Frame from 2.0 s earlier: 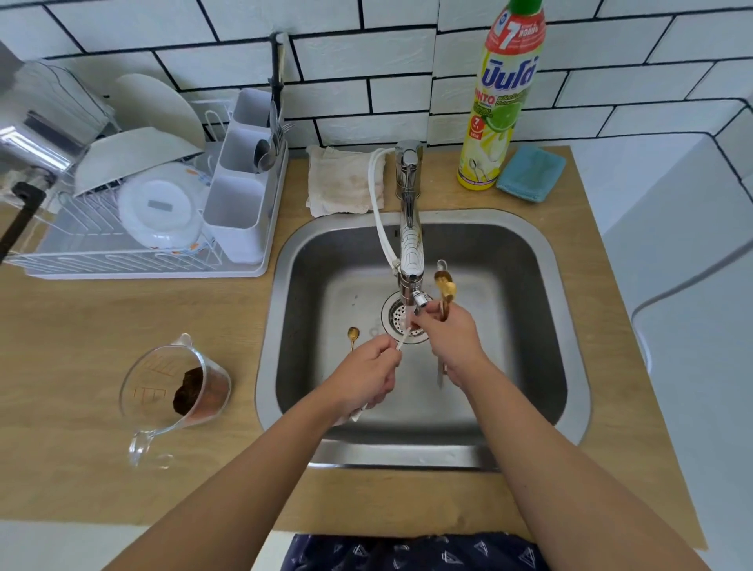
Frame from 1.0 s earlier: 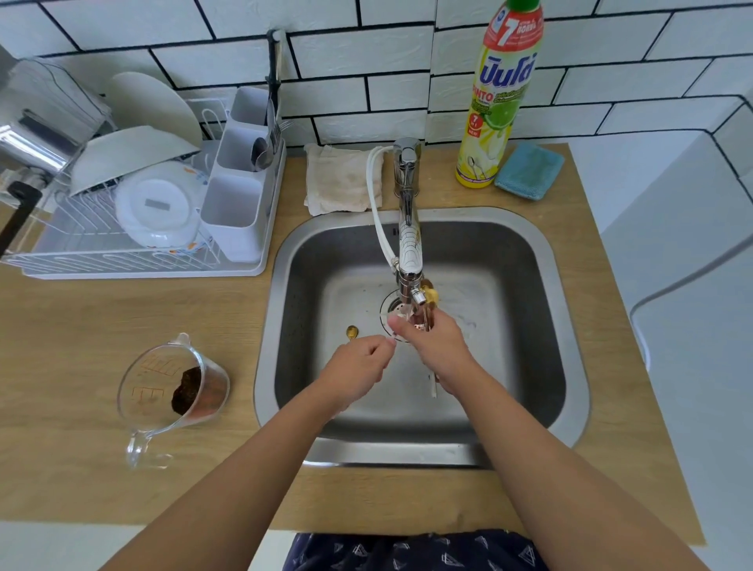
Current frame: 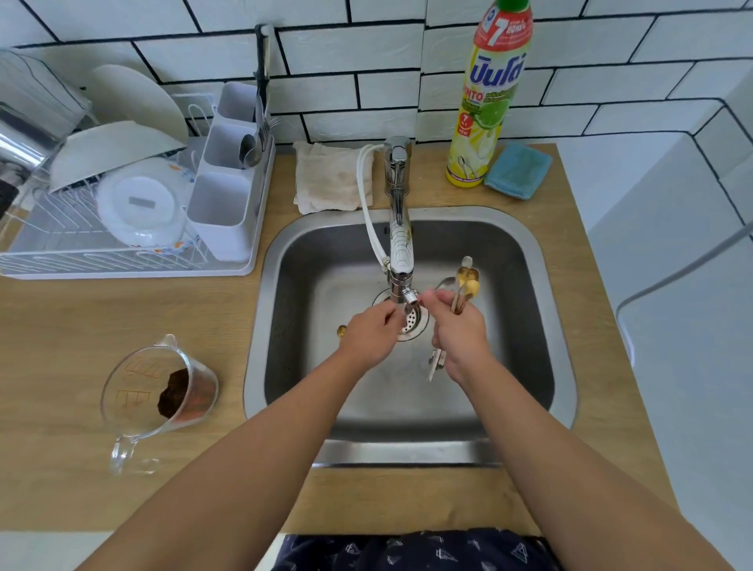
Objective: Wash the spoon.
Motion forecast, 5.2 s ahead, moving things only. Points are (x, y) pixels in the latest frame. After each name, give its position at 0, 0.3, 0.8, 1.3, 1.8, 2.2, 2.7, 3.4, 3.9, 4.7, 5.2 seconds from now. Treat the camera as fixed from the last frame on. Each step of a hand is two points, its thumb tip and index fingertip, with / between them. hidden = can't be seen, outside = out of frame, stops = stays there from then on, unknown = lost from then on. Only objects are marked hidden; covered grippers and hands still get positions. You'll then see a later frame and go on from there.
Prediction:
bunch of gold and silver spoons: (454, 313) (482, 303) (474, 304) (447, 315) (436, 317) (422, 326) (441, 309) (461, 307) (446, 323) (424, 322) (422, 325)
long silver spoon: (414, 303) (439, 297) (434, 302) hidden hidden hidden hidden hidden hidden hidden hidden
long silver spoon: hidden (363, 360) (376, 348) (389, 336) (385, 342) (379, 340) (384, 345) hidden hidden hidden hidden
small gold spoon: (341, 333) (341, 333) (341, 333) (341, 333) (341, 333) (341, 333) (341, 333) (341, 344) (378, 341) (386, 344) (386, 341)
left hand: (406, 306)/(401, 330) (407, 312)/(408, 339) (411, 311)/(421, 326) (400, 327)/(413, 327) (393, 337)/(386, 354) (386, 331)/(388, 353) (381, 344)/(390, 362) (344, 361)/(334, 352) (376, 358)/(377, 361) (384, 356)/(384, 362) (384, 356)/(386, 359)
right hand: (427, 294)/(427, 297) (450, 288)/(448, 290) (450, 287)/(444, 287) (418, 305)/(416, 304) (401, 307)/(399, 318) (389, 316)/(389, 326) (421, 289)/(413, 300) (453, 286)/(440, 305) (411, 312)/(421, 310) (400, 310)/(397, 326) (403, 304)/(402, 324)

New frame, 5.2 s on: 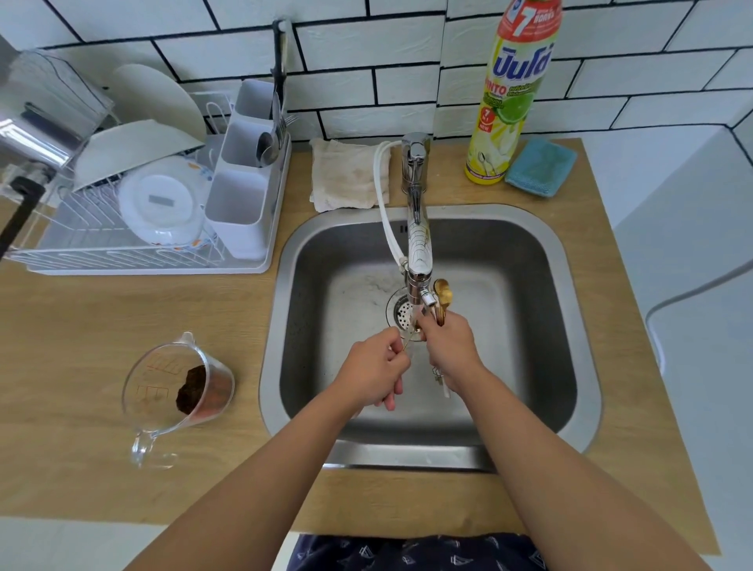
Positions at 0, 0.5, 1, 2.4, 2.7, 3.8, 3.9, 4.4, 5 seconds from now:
bunch of gold and silver spoons: (439, 326) (437, 331) (441, 331) (441, 326) (442, 328) (455, 313) (475, 305) (480, 305) (426, 319)
small gold spoon: (402, 343) (396, 345) (399, 343) (405, 331) (404, 332) (395, 331) (421, 312) (446, 329) hidden
left hand: (400, 357)/(401, 361) (395, 347)/(398, 359) (392, 344)/(397, 359) (402, 332)/(405, 350) (403, 334)/(399, 347) (380, 326)/(388, 344) (403, 318)/(413, 329) (433, 343)/(420, 341) (431, 337)/(426, 350)
right hand: (419, 304)/(418, 325) (409, 310)/(401, 313) (407, 319)/(405, 312) (407, 317)/(407, 320) (406, 320)/(415, 323) (437, 293)/(427, 305) (457, 282)/(445, 291) (466, 284)/(479, 303) (418, 289)/(397, 310)

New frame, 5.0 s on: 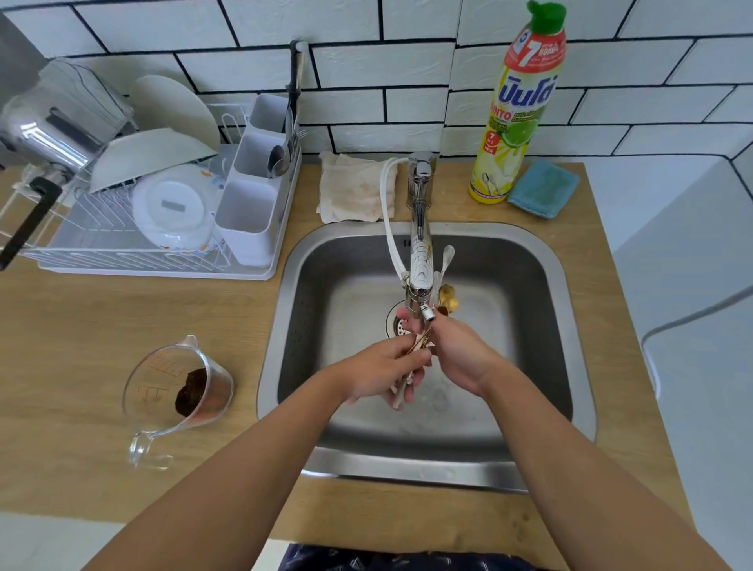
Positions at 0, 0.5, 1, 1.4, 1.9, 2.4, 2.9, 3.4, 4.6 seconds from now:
bunch of gold and silver spoons: (425, 333) (401, 351) (398, 359) (391, 358) (383, 370) (389, 366) (383, 350) (395, 339) (362, 356)
left hand: (429, 351)/(424, 364) (408, 357)/(402, 376) (406, 360)/(403, 382) (397, 359)/(399, 381) (395, 365)/(391, 391) (400, 360)/(398, 382) (386, 351)/(369, 359) (401, 346)/(381, 360) (379, 355)/(367, 372)
right hand: (418, 304)/(397, 323) (418, 314)/(413, 299) (422, 320)/(419, 320) (417, 320)/(411, 309) (412, 324)/(398, 319) (424, 307)/(403, 308) (400, 327)/(396, 328) (418, 318)/(415, 308) (410, 326)/(420, 332)

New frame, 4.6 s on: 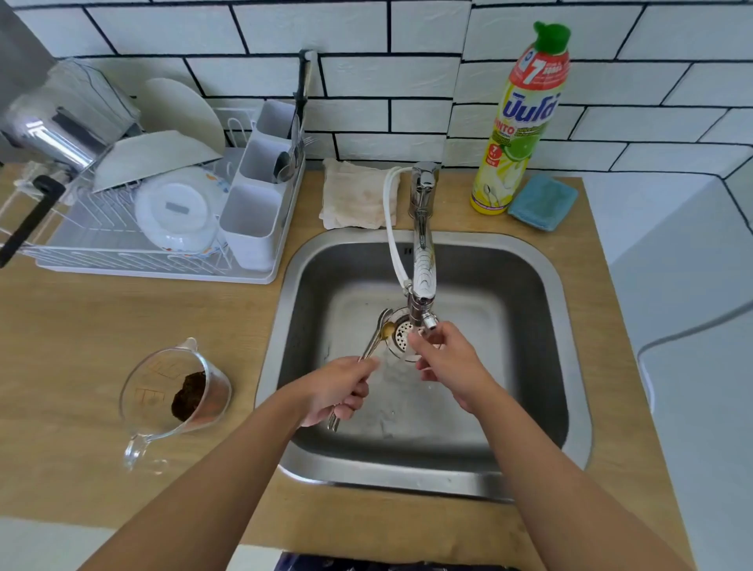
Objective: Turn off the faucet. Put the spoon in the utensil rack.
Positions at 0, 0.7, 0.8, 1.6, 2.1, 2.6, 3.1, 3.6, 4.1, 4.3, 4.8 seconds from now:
bunch of gold and silver spoons: (362, 363) (354, 348) (354, 331) (342, 345) (336, 349) (341, 352) (334, 309) (384, 372) (447, 347) (450, 356) (543, 281)
left hand: (379, 362)/(366, 378) (360, 349)/(351, 360) (360, 341)/(355, 354) (352, 346)/(352, 362) (341, 348)/(344, 369) (341, 357)/(336, 370) (338, 322)/(341, 340) (391, 366)/(393, 385) (349, 335)/(384, 354) (358, 332)/(394, 349) (291, 263)/(326, 261)
right hand: (410, 333)/(420, 340) (439, 359)/(450, 351) (465, 340)/(475, 344) (450, 224)/(423, 176) (468, 356)/(475, 356) (442, 369)/(457, 356) (465, 331)/(475, 339) (392, 340)/(385, 362) (452, 328)/(434, 341) (438, 341)/(422, 352) (513, 254)/(470, 279)

